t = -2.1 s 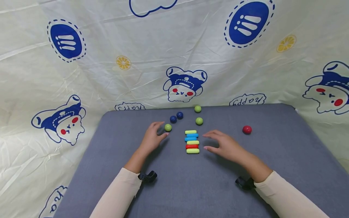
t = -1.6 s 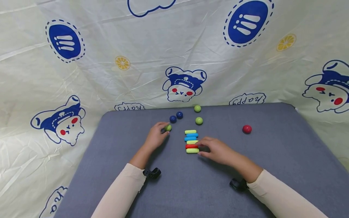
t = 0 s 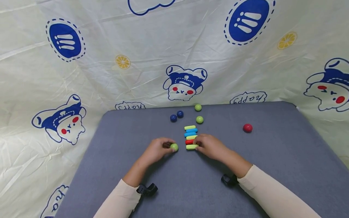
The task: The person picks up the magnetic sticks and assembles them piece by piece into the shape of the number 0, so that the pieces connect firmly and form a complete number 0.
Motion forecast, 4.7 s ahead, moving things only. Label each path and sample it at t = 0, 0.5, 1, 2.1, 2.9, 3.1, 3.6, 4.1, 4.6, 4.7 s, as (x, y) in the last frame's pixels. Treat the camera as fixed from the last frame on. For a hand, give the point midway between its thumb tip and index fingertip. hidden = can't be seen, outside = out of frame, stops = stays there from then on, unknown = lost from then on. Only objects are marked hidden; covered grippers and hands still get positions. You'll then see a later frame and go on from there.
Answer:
green magnetic ball: (174, 147) (180, 151) stops
red magnetic ball: (248, 128) (248, 128) (248, 128) hidden (247, 128) (247, 127) (239, 129) (226, 133) (212, 141) (209, 142)
right hand: (201, 147) (199, 151) (200, 151) (225, 125) (248, 123) (248, 125) (241, 128) (229, 132) (216, 139) (213, 141)

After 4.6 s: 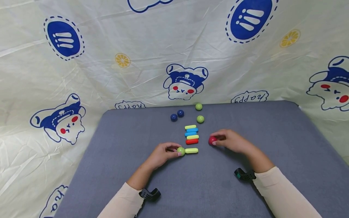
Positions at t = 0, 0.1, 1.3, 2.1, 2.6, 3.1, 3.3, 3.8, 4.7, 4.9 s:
red magnetic ball: (213, 140) (209, 142) (203, 151) (203, 151) (203, 152) (203, 151) (203, 152) (203, 151) (203, 149) (203, 147)
red magnetic stick: (192, 141) (192, 141) (192, 141) (192, 141) (192, 141) (193, 142) (191, 142) (182, 137) (173, 150) (176, 156)
left hand: (187, 150) (187, 150) (188, 150) (188, 144) (194, 140) (194, 142) (193, 141) (186, 137) (180, 152) (183, 158)
right hand: (217, 139) (214, 140) (208, 149) (208, 149) (208, 149) (207, 149) (207, 149) (208, 149) (207, 147) (207, 145)

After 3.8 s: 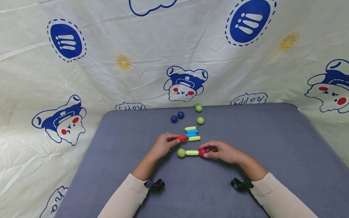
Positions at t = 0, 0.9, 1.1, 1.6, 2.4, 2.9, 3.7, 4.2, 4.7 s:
red magnetic stick: (182, 139) (173, 151) (176, 157) (182, 160) stops
left hand: (186, 139) (180, 153) (183, 159) (188, 163) (188, 159) stops
right hand: (208, 151) (207, 148) (207, 146) (207, 146) (207, 146) (207, 145) (211, 136) (210, 124) (206, 119)

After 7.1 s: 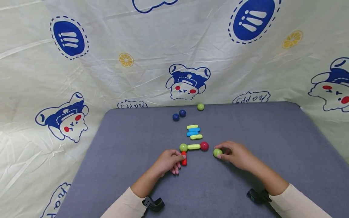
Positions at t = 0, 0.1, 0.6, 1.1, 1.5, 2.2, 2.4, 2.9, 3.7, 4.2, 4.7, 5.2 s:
green magnetic ball: (218, 153) (216, 156) (201, 166) (188, 168) (186, 168) (185, 169) (185, 169) (183, 166) stops
left hand: (191, 158) (191, 158) (191, 158) (190, 157) (190, 157) (190, 157) (190, 157) (190, 156) (188, 153) (184, 145) (194, 135) (198, 136)
right hand: (221, 152) (220, 155) (206, 163) (194, 167) (193, 167) (192, 167) (192, 167) (197, 153) (206, 143) stops

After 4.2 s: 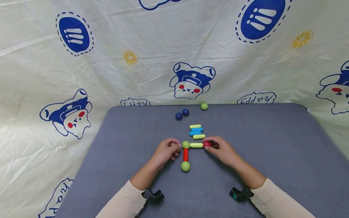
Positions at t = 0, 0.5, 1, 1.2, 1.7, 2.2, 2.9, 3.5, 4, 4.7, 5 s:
yellow-green magnetic stick: (199, 136) (199, 136) (200, 136) (200, 137) (196, 137) (177, 136) (163, 148) (172, 165) (182, 176) (187, 173) (186, 173)
left hand: (187, 144) (197, 135) (202, 136) (202, 136) (199, 135) (183, 135) (170, 149) (179, 165) (189, 176) (194, 173) (193, 173)

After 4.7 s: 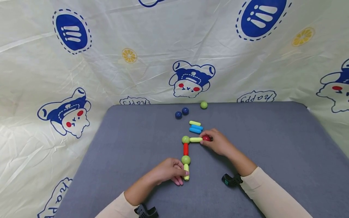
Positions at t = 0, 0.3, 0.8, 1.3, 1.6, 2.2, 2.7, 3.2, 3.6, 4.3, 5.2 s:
dark blue magnetic ball: (178, 115) (178, 115) (178, 115) (178, 115) (178, 115) (178, 115) (178, 115) (179, 118) (178, 126) (175, 145) (181, 185)
left hand: (193, 172) (193, 172) (193, 172) (191, 170) (183, 149) (183, 118) (185, 115) (186, 118) (184, 126) (182, 145) (187, 183)

